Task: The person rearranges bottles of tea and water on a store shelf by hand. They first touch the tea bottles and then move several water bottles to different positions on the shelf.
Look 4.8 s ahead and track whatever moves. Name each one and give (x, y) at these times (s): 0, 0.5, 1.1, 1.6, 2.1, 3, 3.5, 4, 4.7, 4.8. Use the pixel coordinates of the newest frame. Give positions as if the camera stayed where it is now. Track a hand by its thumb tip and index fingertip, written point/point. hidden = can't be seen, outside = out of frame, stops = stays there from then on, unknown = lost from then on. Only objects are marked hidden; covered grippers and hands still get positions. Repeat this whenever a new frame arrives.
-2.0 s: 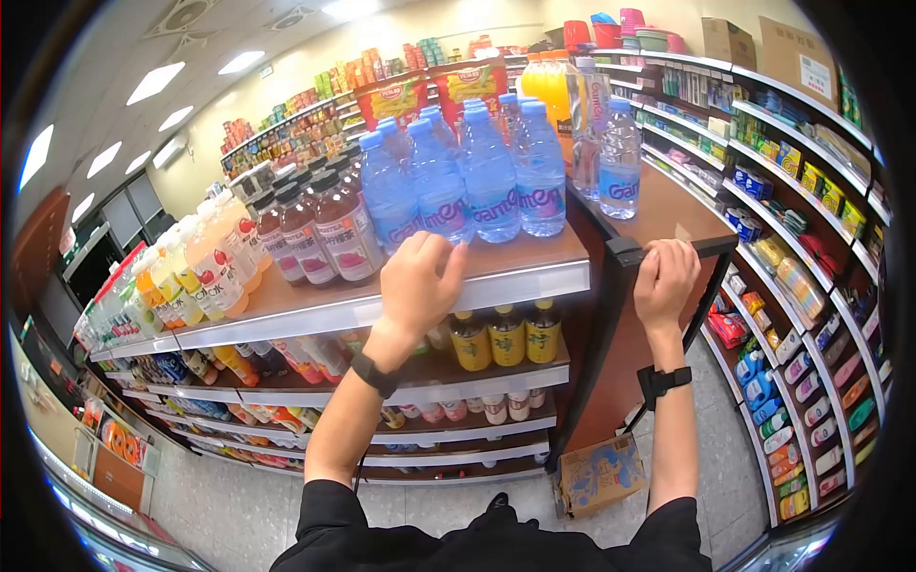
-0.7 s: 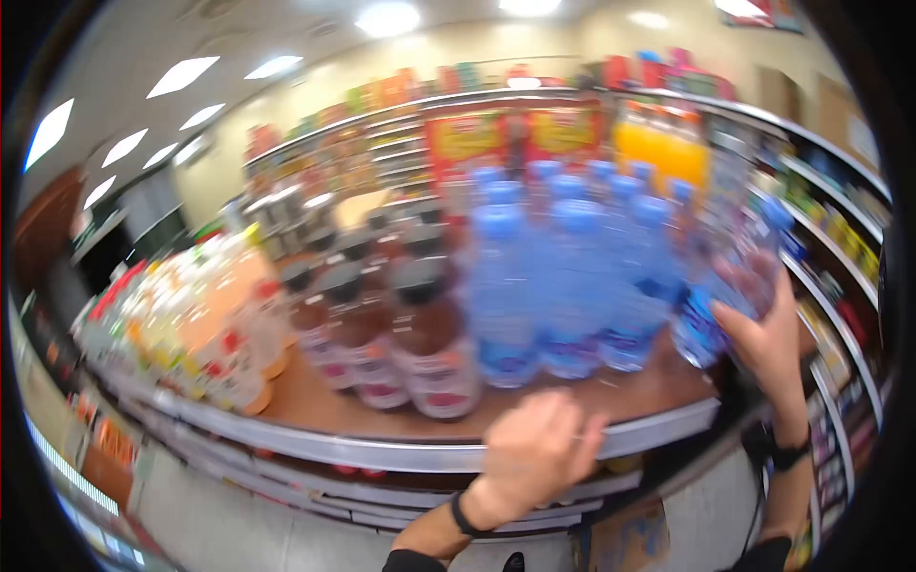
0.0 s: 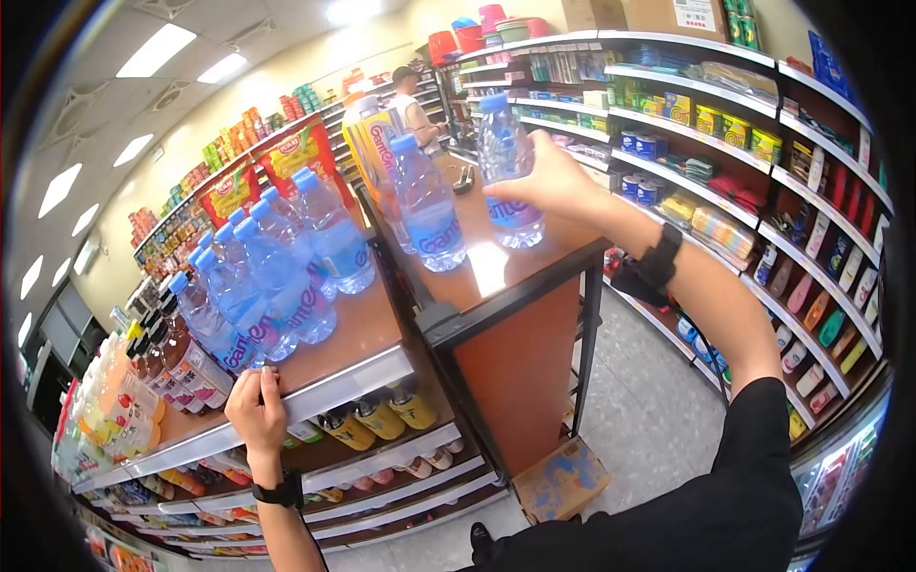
Ganten water bottle with blue cap: (508, 174) (467, 177) (461, 177) (440, 168) (440, 168) (440, 168) (440, 168) hidden hidden hidden
Ganten water bottle with blue cap: (293, 282) (293, 282) (293, 282) (293, 282) (293, 282) (293, 282) (283, 285) (296, 251) (474, 190) (471, 188)
right hand: (492, 194)/(523, 144) (451, 200)/(487, 154) (469, 206)/(483, 185) (478, 219)/(474, 206) (463, 265)/(468, 217) (387, 274)/(404, 247) (266, 311)/(302, 247) (314, 253)/(354, 180) (479, 180)/(494, 167) (476, 185)/(491, 165)

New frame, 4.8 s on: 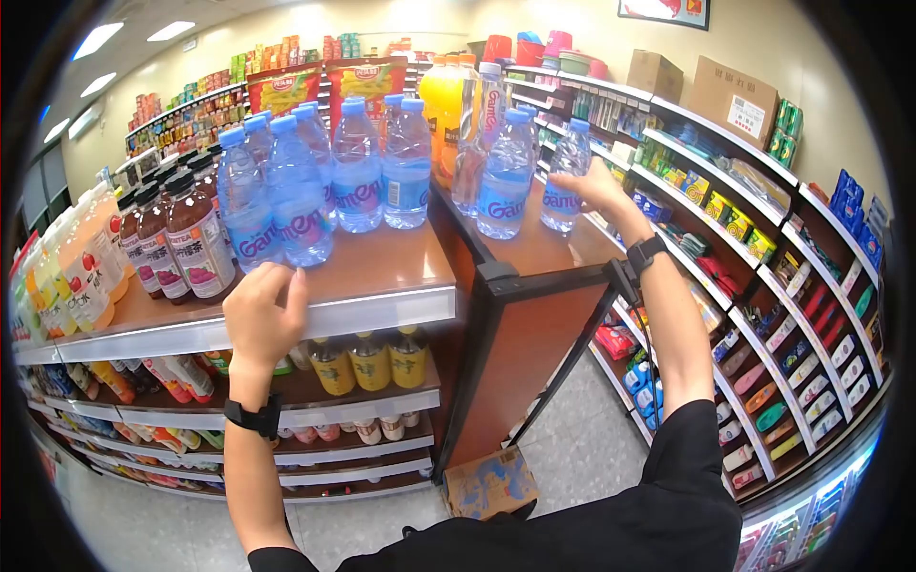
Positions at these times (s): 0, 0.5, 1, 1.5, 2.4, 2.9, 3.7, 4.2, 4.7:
Ganten water bottle with blue cap: (406, 166) (406, 166) (406, 166) (406, 166) (406, 166) (406, 166) (424, 166) (585, 155) (563, 188)
right hand: (551, 178)/(562, 169) (539, 172)/(559, 157) (547, 167)/(569, 153) (447, 128)/(467, 99) (512, 135)/(524, 115) (408, 139)/(436, 102) (403, 171)/(440, 108) (568, 143)/(613, 105) (548, 174)/(589, 135)

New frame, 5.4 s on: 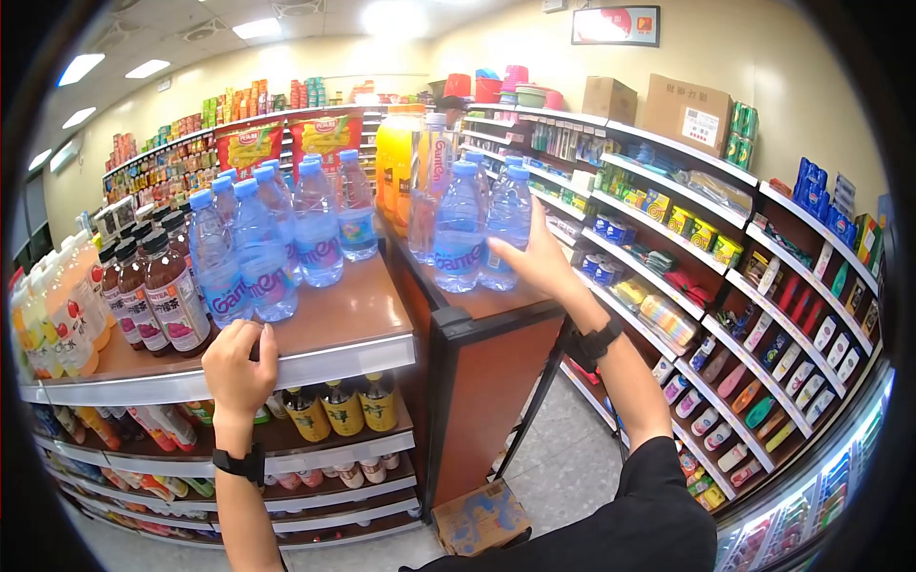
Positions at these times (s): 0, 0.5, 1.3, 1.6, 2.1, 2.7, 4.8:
Ganten water bottle with blue cap: (505, 229) (503, 222) (497, 216) (489, 214) stops
Ganten water bottle with blue cap: (318, 227) (318, 227) (318, 227) (318, 227) (318, 227) (318, 227) (465, 217)
right hand: (494, 241)/(527, 194) (491, 255)/(513, 213) (474, 274)/(508, 225) (465, 271)/(503, 223) (457, 273)/(476, 265) (342, 481)/(314, 489) (461, 188)/(484, 168)

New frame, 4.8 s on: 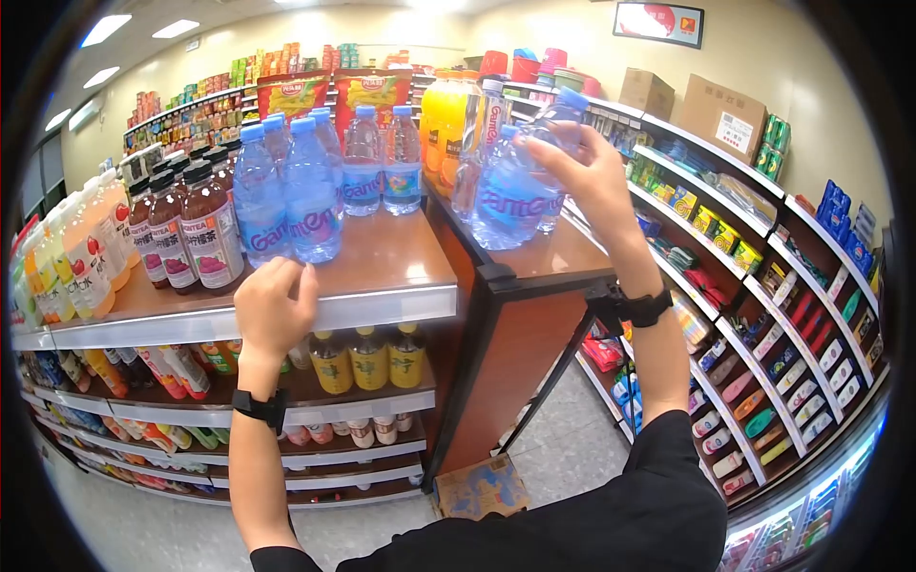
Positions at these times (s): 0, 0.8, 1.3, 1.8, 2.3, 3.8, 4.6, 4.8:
Ganten water bottle with blue cap: (527, 174) (537, 204) (565, 210) (588, 204) (581, 191) (595, 180) stops
Ganten water bottle with blue cap: (311, 193) (311, 193) (311, 193) (311, 193) (311, 193) (334, 195) (574, 209) (564, 210)
right hand: (530, 146)/(546, 133) (533, 193)/(548, 177) (552, 234)/(568, 215) (574, 221)/(589, 211) (566, 207)/(574, 201) (316, 206)/(354, 162) (567, 210)/(594, 182) (556, 210)/(579, 179)

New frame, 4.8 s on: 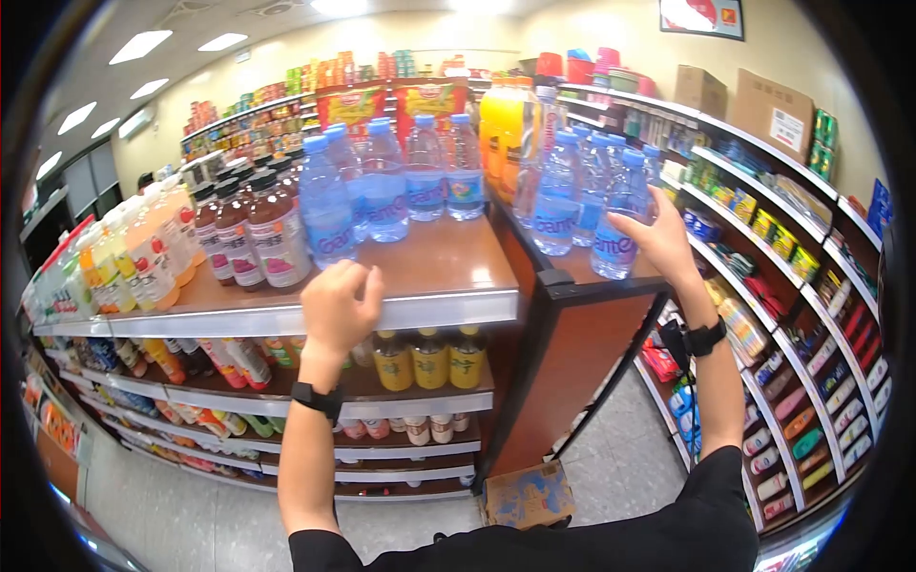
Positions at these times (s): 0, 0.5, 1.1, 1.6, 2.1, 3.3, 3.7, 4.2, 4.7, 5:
Ganten water bottle with blue cap: (621, 216) (615, 214) (617, 214) (616, 213) (614, 215) (618, 213) (620, 212) (626, 210) (639, 208) (639, 207)
Ganten water bottle with blue cap: (328, 204) (328, 204) (335, 216) (345, 210) (188, 217) (185, 250) stops
Ganten water bottle with blue cap: (384, 182) (384, 182) (384, 182) (384, 182) (384, 182) (384, 182) (384, 182) (387, 185) (567, 172) (610, 218)
left hand: (376, 272)/(365, 286) (375, 269)/(366, 279) (359, 177)/(316, 134) (379, 203)/(332, 168) (210, 178)/(150, 181) (178, 205)/(144, 214) (377, 128)/(352, 106) (402, 138)/(380, 129) (583, 98)/(552, 99) (633, 151)/(610, 146)
right hand: (613, 216)/(635, 185) (609, 215)/(635, 196) (611, 217)/(632, 204) (613, 217)/(635, 204) (615, 217)/(631, 205) (615, 217)/(632, 204) (618, 217)/(636, 204) (614, 219)/(645, 205) (624, 215)/(660, 208) (627, 214)/(662, 206)

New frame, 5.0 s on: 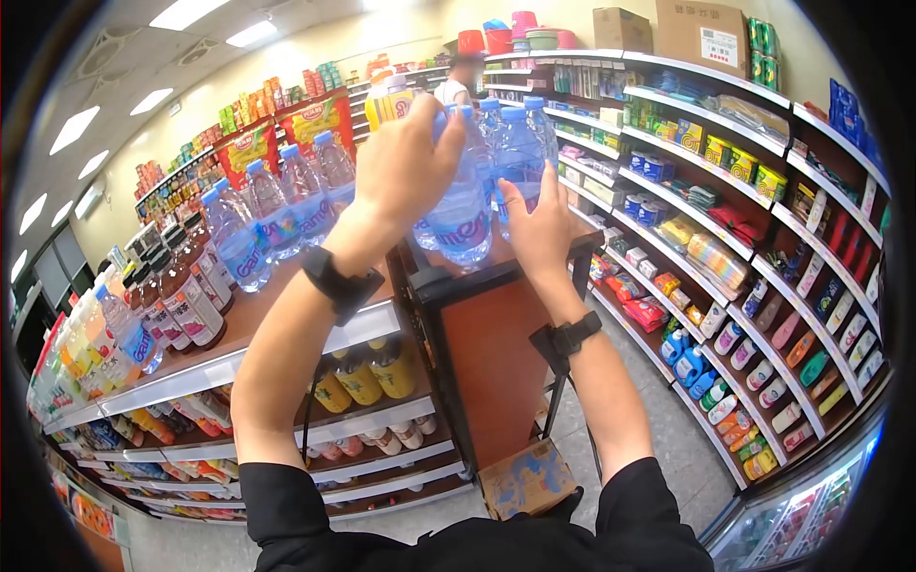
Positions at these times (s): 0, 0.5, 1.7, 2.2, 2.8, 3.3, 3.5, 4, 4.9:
Ganten water bottle with blue cap: (518, 172) (520, 174) (492, 180) stops
water bottle with colorful picture label: (338, 174) (338, 174) (338, 174) (345, 186) (338, 219) (274, 234) (273, 211) (567, 141) (556, 175)
left hand: (459, 116)/(438, 120) (452, 127)/(429, 126) (321, 148)/(300, 124) (346, 150)/(315, 135) (341, 209)/(322, 184) (265, 179)/(245, 173) (258, 143)/(246, 138) (294, 131)/(278, 97) (236, 178)/(219, 167)
right hand: (502, 184)/(550, 162) (506, 186)/(548, 159) (509, 235)/(525, 180) (519, 229)/(522, 186) (521, 222)/(523, 191) (409, 255)/(404, 188) (317, 279)/(349, 171) (520, 181)/(569, 143) (533, 193)/(570, 166)

